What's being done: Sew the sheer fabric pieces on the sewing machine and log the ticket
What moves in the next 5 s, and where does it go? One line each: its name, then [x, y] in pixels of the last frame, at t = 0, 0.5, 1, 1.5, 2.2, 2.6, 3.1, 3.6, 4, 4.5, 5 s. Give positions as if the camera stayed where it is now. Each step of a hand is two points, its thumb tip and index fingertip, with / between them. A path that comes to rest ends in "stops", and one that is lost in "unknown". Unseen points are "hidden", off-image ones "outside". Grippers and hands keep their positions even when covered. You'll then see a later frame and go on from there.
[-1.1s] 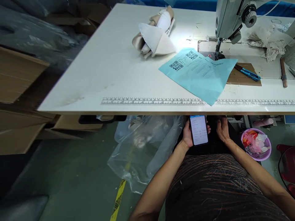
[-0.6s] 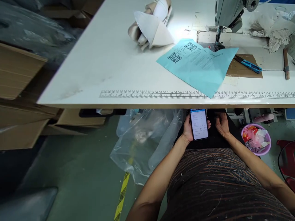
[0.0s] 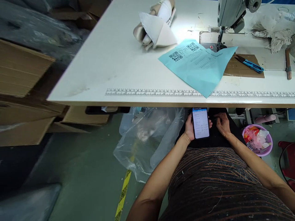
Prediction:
smartphone: [201, 123] [201, 123] [202, 126] [199, 124] [199, 124] [199, 125] [213, 135] [280, 117] [265, 41] [262, 51] [262, 51]
light blue paper ticket with QR codes: [198, 65] [198, 65] [198, 65] [171, 72] [184, 68] [183, 67] [183, 67] [183, 67] [195, 84] [198, 89] [197, 88]
brown wrapped pen: [288, 64] [288, 64] [288, 64] [288, 64] [288, 64] [288, 64] [288, 64] [288, 64] [289, 65] [289, 67] outside
left hand: [192, 113]/[206, 115] [192, 113]/[206, 114] [195, 112]/[207, 115] [191, 111]/[206, 116] [191, 112]/[206, 115] [190, 113]/[204, 114] [201, 126]/[220, 125] [173, 77]/[177, 67] [221, 115]/[217, 89] [217, 105]/[214, 90] [215, 106]/[217, 91]
right hand: [218, 118]/[213, 117] [219, 118]/[213, 117] [178, 94]/[154, 90] [166, 96]/[176, 91] [195, 99]/[184, 94] [217, 129]/[213, 119] [206, 149]/[219, 123] [265, 140]/[264, 103] [254, 57]/[263, 56] [287, 62]/[276, 58] [286, 57]/[293, 57]

